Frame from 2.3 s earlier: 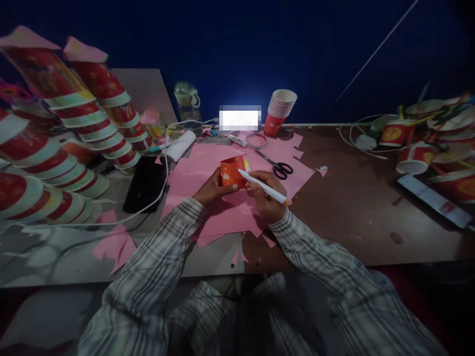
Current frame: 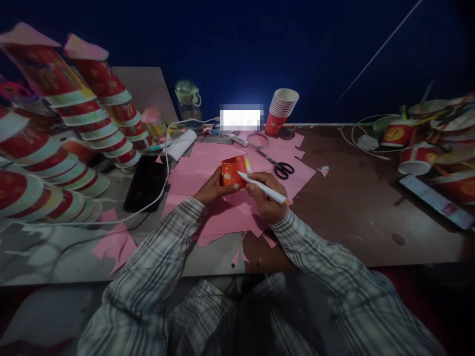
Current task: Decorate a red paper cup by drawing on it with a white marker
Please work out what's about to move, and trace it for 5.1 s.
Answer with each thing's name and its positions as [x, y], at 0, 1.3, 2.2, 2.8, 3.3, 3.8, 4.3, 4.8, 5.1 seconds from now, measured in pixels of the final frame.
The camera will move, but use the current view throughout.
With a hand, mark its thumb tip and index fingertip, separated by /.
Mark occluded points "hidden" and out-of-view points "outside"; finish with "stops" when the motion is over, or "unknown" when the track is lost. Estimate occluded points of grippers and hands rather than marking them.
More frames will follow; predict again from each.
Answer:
white marker with orange end: [263, 188] [268, 184] [266, 187] [269, 185] [268, 184] [268, 185] [266, 184] [270, 183] [271, 183]
right hand: [251, 184]/[246, 178] [255, 179]/[252, 173] [253, 182]/[249, 176] [257, 180]/[253, 172] [254, 179]/[251, 172] [255, 180]/[252, 174] [253, 180]/[249, 174] [257, 178]/[254, 171] [258, 179]/[256, 171]

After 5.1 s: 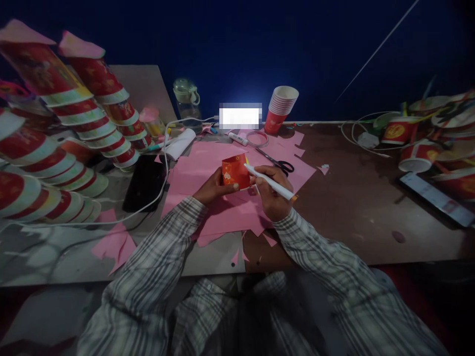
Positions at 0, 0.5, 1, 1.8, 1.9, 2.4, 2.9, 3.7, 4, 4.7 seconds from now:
white marker with orange end: [271, 182] [265, 184] [269, 182] [262, 186] [265, 185] [267, 184] stops

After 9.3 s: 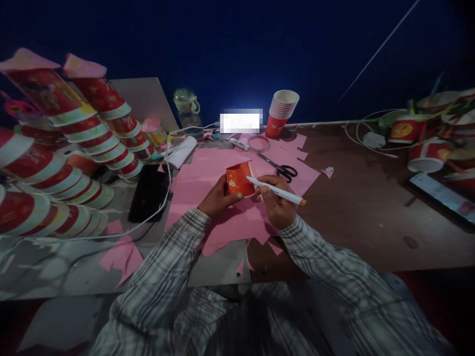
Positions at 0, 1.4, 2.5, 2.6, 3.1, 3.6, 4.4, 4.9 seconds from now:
left hand: [245, 194]/[240, 175] [244, 193]/[239, 176] [244, 193]/[241, 176] [245, 193]/[241, 176] [244, 194]/[240, 176] [244, 194]/[240, 176] [237, 187]/[237, 173] [234, 186]/[238, 173]
right hand: [262, 186]/[257, 181] [260, 188]/[254, 183] [259, 187]/[253, 181] [259, 187]/[253, 182] [259, 187]/[254, 181] [260, 188]/[255, 183] [272, 182]/[265, 170] [265, 185]/[260, 173]

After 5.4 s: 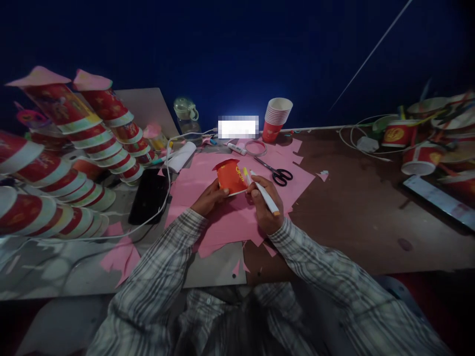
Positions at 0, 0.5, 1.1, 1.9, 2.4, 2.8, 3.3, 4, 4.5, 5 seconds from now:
left hand: [231, 190]/[234, 175] [239, 197]/[235, 175] [238, 195]/[236, 176] [238, 195]/[236, 176] [239, 197]/[235, 176] [241, 197]/[234, 176] [243, 197]/[231, 176] [248, 203]/[237, 176] stops
right hand: [254, 190]/[251, 178] [251, 192]/[247, 179] [252, 192]/[248, 178] [249, 195]/[244, 180] [248, 195]/[243, 180] [249, 196]/[243, 181] [248, 196]/[243, 180] [248, 200]/[242, 189] [250, 197]/[245, 192] [252, 194]/[245, 191]

